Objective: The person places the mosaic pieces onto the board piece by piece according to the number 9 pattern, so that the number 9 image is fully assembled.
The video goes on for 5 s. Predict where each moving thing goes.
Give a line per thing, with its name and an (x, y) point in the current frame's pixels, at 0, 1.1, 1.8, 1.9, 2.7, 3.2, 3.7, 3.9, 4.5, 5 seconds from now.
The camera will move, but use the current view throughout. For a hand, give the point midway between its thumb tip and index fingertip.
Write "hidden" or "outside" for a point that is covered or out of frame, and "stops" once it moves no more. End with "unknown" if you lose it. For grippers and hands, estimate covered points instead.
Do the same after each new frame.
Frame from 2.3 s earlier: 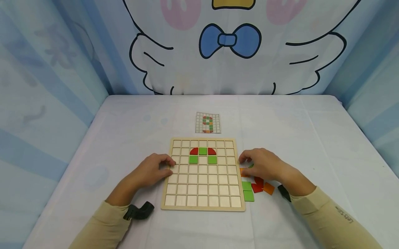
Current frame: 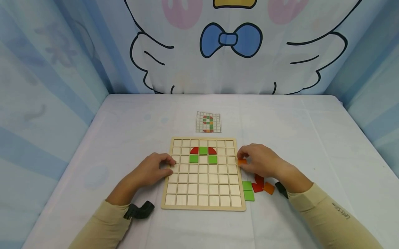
orange square mosaic tile: (243, 162) (220, 162) (215, 165) (215, 165) stops
right hand: (240, 162) (219, 162) (213, 164) (213, 164) (213, 167) stops

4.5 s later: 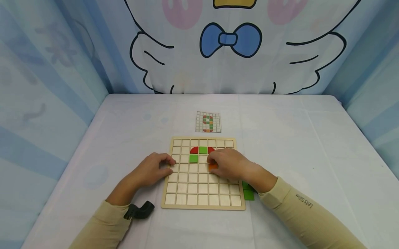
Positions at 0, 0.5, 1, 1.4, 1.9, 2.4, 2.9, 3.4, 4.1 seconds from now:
right hand: (211, 167) (210, 166) (212, 162) (226, 159) (240, 160) (248, 161) (249, 163) stops

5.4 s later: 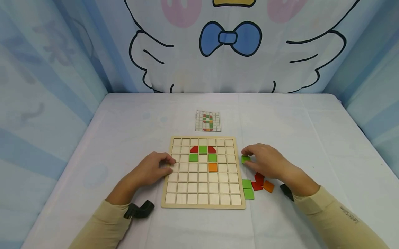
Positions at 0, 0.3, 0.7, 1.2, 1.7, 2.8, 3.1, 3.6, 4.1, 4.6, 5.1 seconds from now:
green square mosaic tile: (246, 160) (241, 158) (232, 159) (222, 159) (214, 161) (204, 162) (203, 163) stops
right hand: (245, 158) (240, 158) (232, 158) (221, 159) (213, 160) (203, 161) (202, 161) (202, 163) stops

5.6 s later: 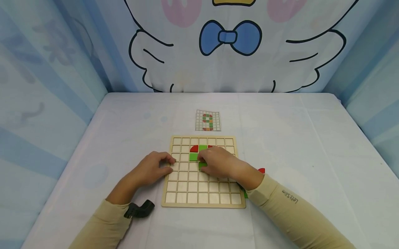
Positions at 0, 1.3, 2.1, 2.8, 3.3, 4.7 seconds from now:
right hand: (202, 166) (208, 157) (235, 155) (253, 162) (256, 166) (256, 164)

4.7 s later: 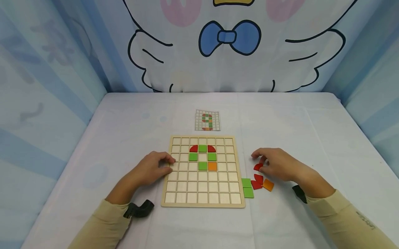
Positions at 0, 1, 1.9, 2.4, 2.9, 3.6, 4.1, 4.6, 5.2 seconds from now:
red quarter-circle mosaic tile: (258, 167) (254, 163) (255, 162) (255, 161) (253, 160) (249, 157) (237, 155) (221, 156) (207, 162)
right hand: (256, 164) (253, 158) (252, 161) (254, 160) (254, 159) (249, 156) (237, 154) (221, 154) (207, 160)

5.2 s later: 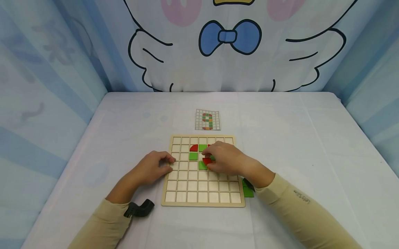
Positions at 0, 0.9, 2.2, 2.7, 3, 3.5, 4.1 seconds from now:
red quarter-circle mosaic tile: (207, 161) (197, 163) (194, 165) stops
right hand: (207, 159) (197, 161) (194, 164) stops

